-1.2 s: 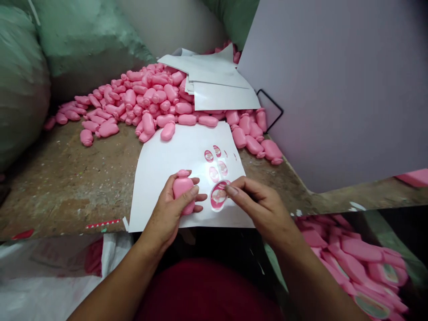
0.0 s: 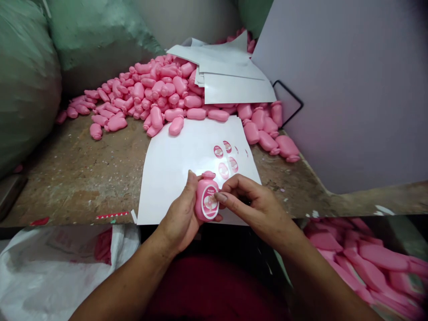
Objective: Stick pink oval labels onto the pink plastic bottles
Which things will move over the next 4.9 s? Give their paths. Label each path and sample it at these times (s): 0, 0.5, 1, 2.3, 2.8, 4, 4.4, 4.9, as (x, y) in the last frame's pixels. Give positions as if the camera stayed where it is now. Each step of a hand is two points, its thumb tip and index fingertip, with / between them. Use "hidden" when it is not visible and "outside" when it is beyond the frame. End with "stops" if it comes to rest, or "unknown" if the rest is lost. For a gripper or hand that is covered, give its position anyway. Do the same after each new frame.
black pen-like tool: hidden hidden (251, 181) (246, 174) (242, 172) (242, 171) (240, 190) (238, 192)
left hand: (190, 169)/(215, 177) (217, 193)/(216, 177) (227, 211)/(216, 180) unknown
right hand: (215, 194)/(222, 200) (218, 194)/(224, 201) (236, 180)/(237, 182) (242, 171)/(234, 171) (233, 170)/(232, 170) (231, 168)/(229, 169) (236, 187)/(229, 186) (235, 188)/(230, 189)

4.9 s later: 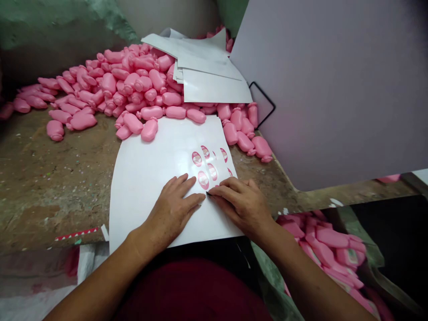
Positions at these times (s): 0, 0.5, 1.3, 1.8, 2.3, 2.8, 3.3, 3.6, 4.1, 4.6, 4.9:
right hand: (214, 193)/(209, 193) (211, 191)/(205, 188) (213, 192)/(211, 192) (214, 194)/(209, 194) (212, 193)/(208, 191) (213, 192)/(208, 191) (212, 192)/(208, 192) (212, 192)/(208, 191) (216, 191)/(212, 191) (215, 189)/(210, 189) (217, 187)/(206, 184)

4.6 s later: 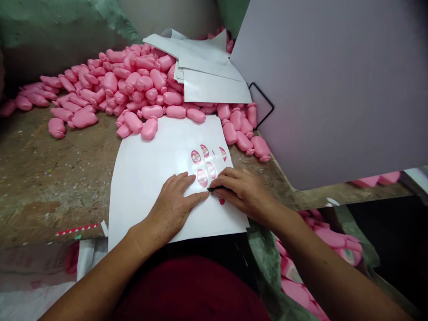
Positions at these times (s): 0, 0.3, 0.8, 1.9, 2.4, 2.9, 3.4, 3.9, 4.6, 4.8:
black pen-like tool: (217, 189) hidden hidden (233, 203) (222, 178) (205, 178) (215, 189) (201, 203) (200, 199) (199, 198)
pink plastic bottle: (133, 122) (133, 122) (133, 122) (133, 122) (132, 122) (128, 133) (168, 200) (178, 203) stops
pink oval label: (202, 177) (202, 177) (202, 180) (197, 215) (194, 181) (187, 185) (189, 205) (174, 218) (174, 213) (174, 213)
left hand: (194, 198)/(206, 194) (194, 199)/(205, 194) (194, 182)/(193, 185) (202, 229)/(195, 233) (134, 128)/(132, 128) (140, 138)/(128, 124) (168, 195)/(168, 181) (149, 182)/(177, 184) stops
right hand: (214, 187)/(209, 187) (216, 185)/(205, 182) (216, 198)/(195, 193) (201, 206)/(210, 212) (199, 178)/(200, 186) (185, 181)/(194, 185) (192, 194)/(195, 172) (178, 211)/(183, 180) (176, 207)/(185, 177) (175, 208)/(184, 177)

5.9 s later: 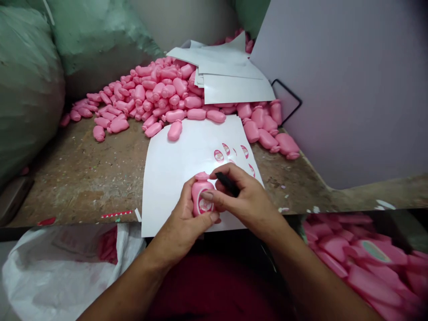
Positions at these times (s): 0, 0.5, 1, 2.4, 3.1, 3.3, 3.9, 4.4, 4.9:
black pen-like tool: (227, 183) (235, 176) (243, 167) (229, 179) (265, 168) (254, 171) (231, 186) (225, 185) (225, 185)
pink plastic bottle: (203, 197) (183, 203) hidden hidden hidden hidden hidden hidden hidden
pink oval label: (206, 201) (189, 199) hidden hidden hidden hidden hidden hidden hidden
pink plastic bottle: (175, 131) (175, 131) (175, 131) (175, 131) (175, 126) (180, 129) (198, 194) stops
pink oval label: (219, 155) (219, 155) (219, 155) (215, 160) (244, 177) (234, 178) (211, 201) (205, 200) (205, 199)
left hand: (221, 209)/(208, 176) (183, 184)/(191, 179) (137, 211)/(138, 194) (208, 156)/(208, 157) (181, 123)/(179, 122) (189, 133)/(186, 128) (184, 174)/(201, 174) (182, 173)/(204, 175) (186, 174)/(203, 175)
right hand: (204, 190)/(210, 183) (213, 178)/(216, 180) (235, 167)/(228, 165) (234, 176)/(221, 167) (243, 165)/(245, 172) (233, 172)/(238, 176) (211, 187)/(219, 172) (207, 186)/(215, 171) (207, 186)/(213, 172)

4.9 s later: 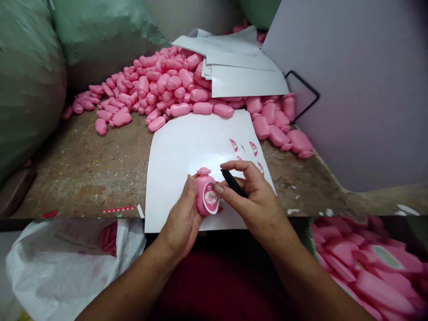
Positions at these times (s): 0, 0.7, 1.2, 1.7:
pink plastic bottle: (205, 192) (207, 191) (207, 189) (213, 197)
left hand: (191, 170)/(209, 172) (205, 177)/(212, 171) (217, 189)/(212, 171) (233, 222)/(220, 177)
right hand: (214, 184)/(220, 169) (214, 183)/(219, 169) (216, 184)/(212, 172) (211, 185)/(222, 183)

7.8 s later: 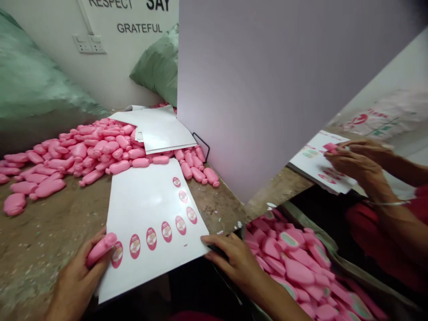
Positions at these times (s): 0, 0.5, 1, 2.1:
black pen-like tool: hidden hidden (258, 234) (300, 226)
pink plastic bottle: (101, 250) (103, 249) (136, 284) (133, 287)
white label sheet with a row of labels: (151, 221) (152, 221) (152, 212) (152, 212)
left hand: (110, 251)/(106, 239) (110, 253)/(105, 241) (131, 283)/(139, 264) (132, 284)/(139, 270)

